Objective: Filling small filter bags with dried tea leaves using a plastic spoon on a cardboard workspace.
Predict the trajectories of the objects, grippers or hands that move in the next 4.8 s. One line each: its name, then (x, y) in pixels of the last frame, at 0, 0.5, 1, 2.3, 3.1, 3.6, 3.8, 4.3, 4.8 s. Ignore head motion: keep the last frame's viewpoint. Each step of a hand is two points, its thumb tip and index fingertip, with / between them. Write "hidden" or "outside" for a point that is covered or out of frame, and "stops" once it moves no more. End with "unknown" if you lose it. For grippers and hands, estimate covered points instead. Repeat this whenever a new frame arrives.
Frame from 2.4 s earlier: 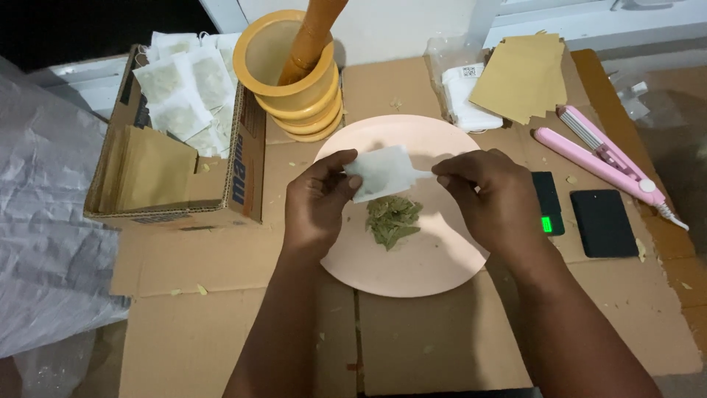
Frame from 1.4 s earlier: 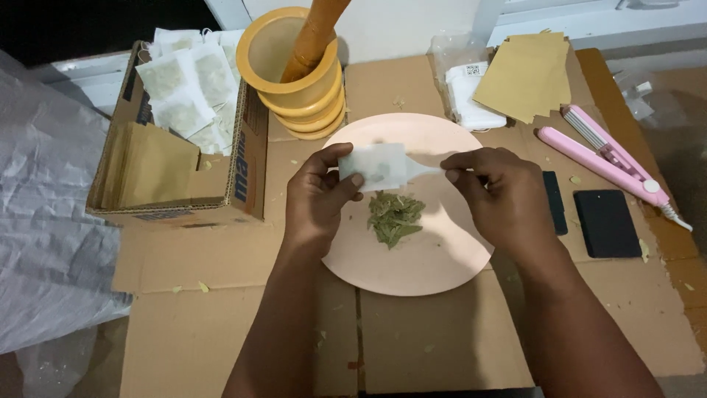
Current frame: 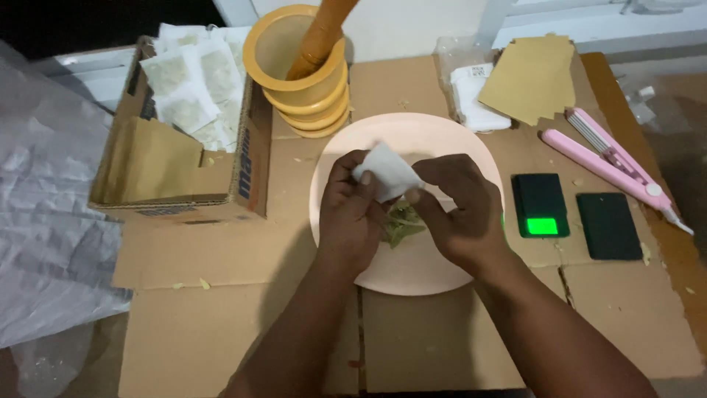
white filter tea bag: (388, 172) (406, 184) (427, 178) (545, 185) stops
left hand: (369, 170)/(367, 154) (387, 179)/(388, 169) (400, 185)/(403, 177) (398, 190)/(402, 181) (388, 187)/(391, 174) (392, 188)/(395, 176) stops
right hand: (414, 187)/(413, 171) (435, 173)/(425, 165) (458, 162)/(453, 158) (580, 174)/(567, 171) (632, 154)/(618, 146) (630, 154)/(618, 146) (628, 155)/(617, 147) (620, 158)/(612, 147) (618, 158)/(609, 148)

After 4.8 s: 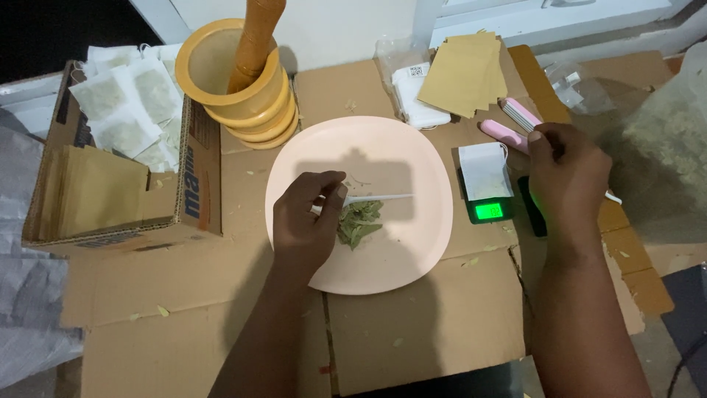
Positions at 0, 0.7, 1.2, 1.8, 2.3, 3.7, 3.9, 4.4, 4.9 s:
white filter tea bag: (485, 171) (485, 171) (485, 171) (485, 171) (480, 135) (302, 171) (317, 179) (332, 180) (324, 176)
white plastic spoon: (363, 199) (363, 199) (363, 199) (363, 199) (363, 199) (370, 172) (376, 143) (356, 153) (373, 134)
left hand: (339, 189)/(343, 178) (340, 190)/(344, 179) (340, 190)/(344, 178) (297, 173)/(299, 161) (316, 180)/(317, 163) (282, 171)/(283, 168) (295, 178)/(299, 179) (309, 178)/(313, 180) (299, 174)/(303, 176)
right hand: (543, 139)/(535, 131) (541, 138)/(537, 130) (517, 139)/(518, 140) (513, 149)/(502, 137) (509, 134)/(512, 114) (400, 173)/(391, 163) (415, 146)/(408, 138) (398, 154)/(390, 151) (416, 141)/(408, 135)

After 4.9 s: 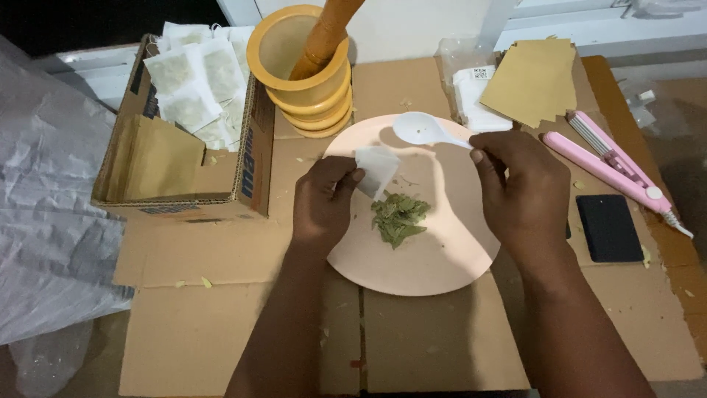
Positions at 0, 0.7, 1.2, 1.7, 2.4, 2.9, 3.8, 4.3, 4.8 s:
white filter tea bag: (376, 171) (363, 163) (364, 163) (363, 163) (363, 163) (362, 162) (387, 179) (377, 171) (372, 170)
white plastic spoon: (441, 135) (430, 171) (421, 191) (416, 201) (409, 211) (413, 201) (436, 146) (450, 148) (445, 192)
left hand: (353, 167)/(357, 169) (344, 161)/(348, 165) (345, 163)/(349, 165) (346, 162)/(349, 165) (345, 162)/(350, 166) (345, 162)/(349, 165) (368, 180)/(374, 175) (358, 175)/(361, 170) (354, 172)/(356, 169)
right hand: (483, 147)/(477, 140) (459, 171)/(451, 162) (448, 183)/(437, 179) (444, 193)/(432, 187) (436, 200)/(424, 195) (443, 192)/(435, 185) (481, 154)/(465, 142) (495, 157)/(478, 147) (486, 186)/(469, 183)

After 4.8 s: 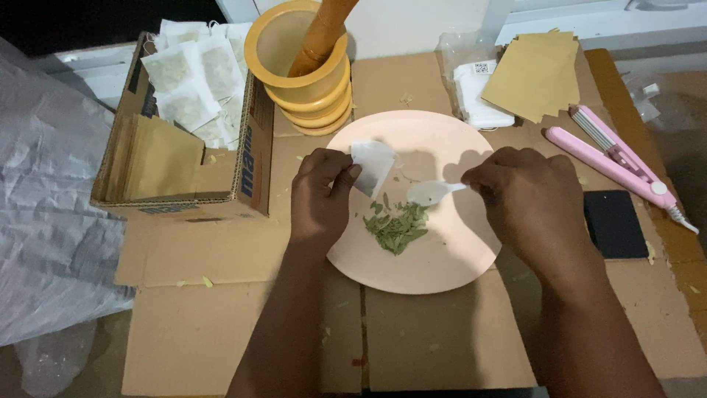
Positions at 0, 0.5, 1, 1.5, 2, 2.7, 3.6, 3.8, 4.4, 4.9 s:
white filter tea bag: (372, 167) (372, 167) (372, 167) (393, 181) (393, 179) (375, 162) (413, 174) (408, 190) (421, 181) (422, 189)
white plastic spoon: (446, 189) (437, 207) (436, 203) (461, 146) (437, 148) (447, 154) (422, 207) stops
left hand: (354, 170)/(356, 167) (354, 170)/(357, 166) (354, 169)/(356, 166) (371, 182)/(377, 179) (375, 178)/(377, 172) (359, 166)/(354, 176) (394, 175)/(401, 158) (396, 184)/(402, 171) (405, 184)/(407, 170) (423, 205)/(425, 180)
right hand: (488, 182)/(471, 180) (476, 193)/(458, 198) (474, 194)/(459, 197) (508, 153)/(495, 143) (482, 156)/(468, 145) (486, 159)/(478, 148) (439, 170)/(439, 161) (436, 173)/(434, 169) (442, 167)/(438, 162) (436, 183)/(437, 160)

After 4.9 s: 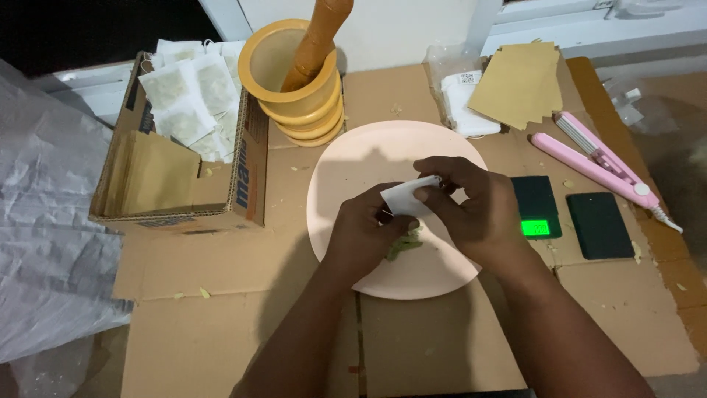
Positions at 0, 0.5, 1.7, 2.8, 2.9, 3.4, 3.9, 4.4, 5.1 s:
white filter tea bag: (409, 197) (540, 160) (538, 186) stops
left hand: (410, 212)/(412, 188) (367, 184)/(363, 159) (351, 178)/(347, 156) stops
right hand: (421, 191)/(420, 169) (558, 144)/(561, 122) (549, 179)/(546, 155) (604, 139)/(609, 121) (605, 139)/(604, 128) (606, 138)/(606, 125) (601, 142)/(602, 127) (596, 144)/(595, 130) (550, 163)/(553, 145)

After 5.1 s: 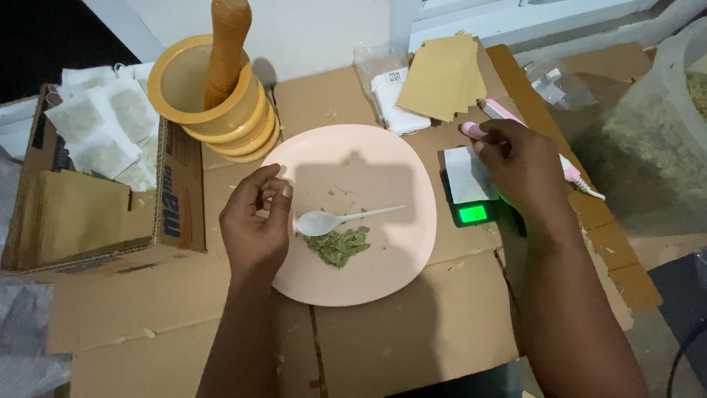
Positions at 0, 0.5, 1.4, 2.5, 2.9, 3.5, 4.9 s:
white filter tea bag: (467, 175) (468, 165) (384, 163) (284, 234) (299, 256) (310, 250) (279, 210)
white plastic spoon: (347, 218) (347, 218) (347, 218) (346, 198) (352, 197) (350, 206) (352, 197)
left hand: (284, 189)/(278, 170) (284, 187)/(275, 167) (316, 200)/(300, 168) (261, 239)/(268, 221) (280, 250)/(296, 250) (291, 251)/(307, 247) (273, 217)/(277, 208)
right hand: (476, 149)/(477, 130) (483, 142)/(478, 123) (402, 155)/(398, 142) (382, 190)/(372, 183) (386, 167)/(367, 180) (382, 175)/(358, 189) (378, 175)/(369, 181)

